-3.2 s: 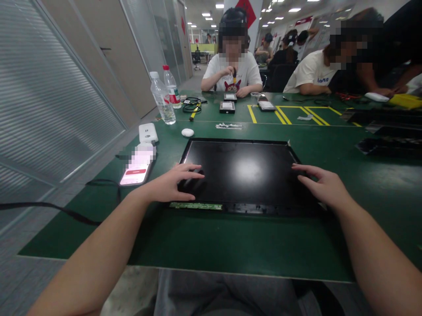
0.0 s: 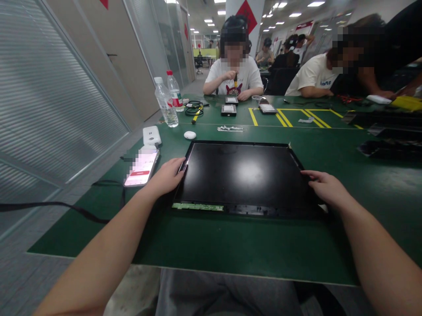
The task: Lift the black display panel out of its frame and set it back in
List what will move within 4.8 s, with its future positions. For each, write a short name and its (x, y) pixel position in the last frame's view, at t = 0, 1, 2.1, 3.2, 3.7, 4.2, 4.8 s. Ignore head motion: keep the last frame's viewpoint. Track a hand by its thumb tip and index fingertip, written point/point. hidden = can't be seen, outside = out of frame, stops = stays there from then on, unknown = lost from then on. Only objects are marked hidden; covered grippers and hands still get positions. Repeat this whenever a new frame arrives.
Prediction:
black display panel: (242, 171) (241, 167) (241, 165) (260, 165) (324, 151) (358, 164) (341, 158)
left hand: (185, 171)/(188, 160) (186, 160)/(185, 154) (188, 156)/(189, 152) (183, 155)/(190, 155) (189, 168)/(191, 157) (187, 171)/(189, 159) (188, 173)/(190, 162)

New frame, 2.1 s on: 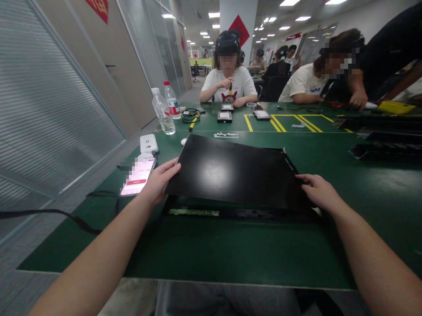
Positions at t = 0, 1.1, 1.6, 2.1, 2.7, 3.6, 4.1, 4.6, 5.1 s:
black display panel: (236, 171) (255, 171) (317, 155) (349, 166) (333, 161) (331, 159) (331, 159) (300, 160) (262, 162)
left hand: (184, 164)/(186, 160) (180, 163)/(186, 162) (185, 176)/(188, 165) (184, 178)/(186, 167) (185, 180)/(187, 169) (178, 181)/(187, 169) (182, 179)/(187, 169) (182, 171)/(184, 163) (166, 156)/(184, 159)

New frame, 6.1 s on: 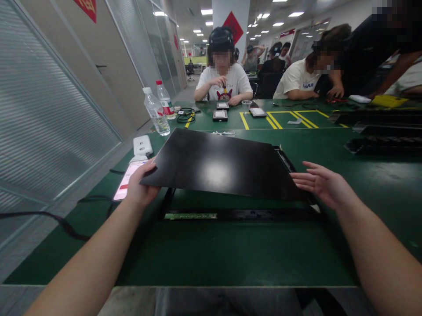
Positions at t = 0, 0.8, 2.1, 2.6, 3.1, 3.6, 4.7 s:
black display panel: (223, 163) (229, 166) (233, 171) stops
left hand: (157, 164)/(162, 151) (166, 168)/(174, 160) (174, 172)/(178, 167) (174, 173)/(175, 171) (177, 176)/(178, 171) (181, 175)/(183, 163) (179, 174)/(180, 162)
right hand: (303, 172)/(302, 163) (305, 171)/(306, 166) (303, 172)/(304, 168) (300, 175)/(301, 171) (298, 177)/(297, 173) (299, 176)/(299, 174) (295, 178)/(292, 175)

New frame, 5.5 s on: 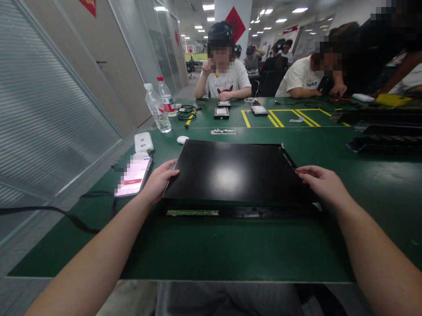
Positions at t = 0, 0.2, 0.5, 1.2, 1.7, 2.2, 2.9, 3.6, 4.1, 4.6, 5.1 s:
left hand: (180, 172)/(183, 160) (183, 173)/(184, 161) (180, 173)/(182, 161) (179, 171)/(182, 160) (180, 173)/(183, 160) (182, 174)/(185, 159) (185, 171)/(185, 157) (187, 179)/(183, 171) (188, 179)/(184, 171) (188, 179)/(185, 166) (184, 177)/(183, 166)

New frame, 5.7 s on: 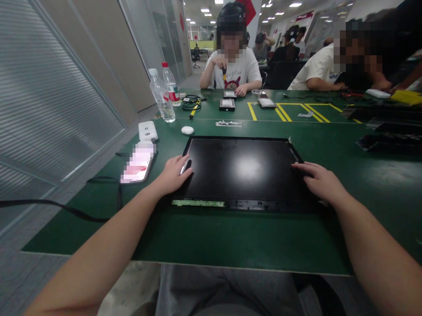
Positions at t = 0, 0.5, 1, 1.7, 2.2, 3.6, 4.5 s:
left hand: (191, 169)/(189, 156) (191, 168)/(189, 157) (184, 166)/(182, 157) (182, 164)/(187, 160) (185, 161)/(188, 155) (190, 164)/(188, 154) (189, 159)/(182, 144)
right hand: (303, 178)/(290, 166) (308, 181)/(291, 169) (311, 174)/(302, 166) (309, 178)/(297, 169) (309, 177)/(300, 167) (305, 173)/(304, 160) (306, 168)/(308, 158)

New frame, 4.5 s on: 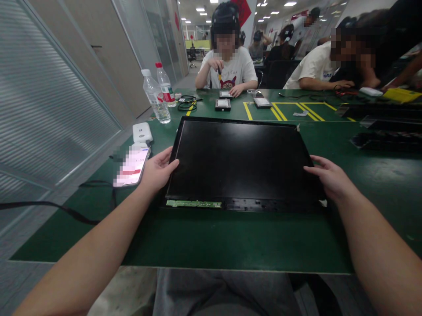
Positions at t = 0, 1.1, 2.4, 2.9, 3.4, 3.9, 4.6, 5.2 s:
black display frame with green circuit strip: (240, 163) (240, 164) (239, 166) (238, 168) (236, 169) (236, 167) (237, 170) (237, 172)
left hand: (184, 161)/(177, 146) (184, 162)/(178, 148) (184, 163)/(180, 150) (184, 165)/(180, 154) (184, 166)/(180, 156) (179, 159)/(178, 152) (182, 162)/(178, 152) (179, 161)/(184, 150)

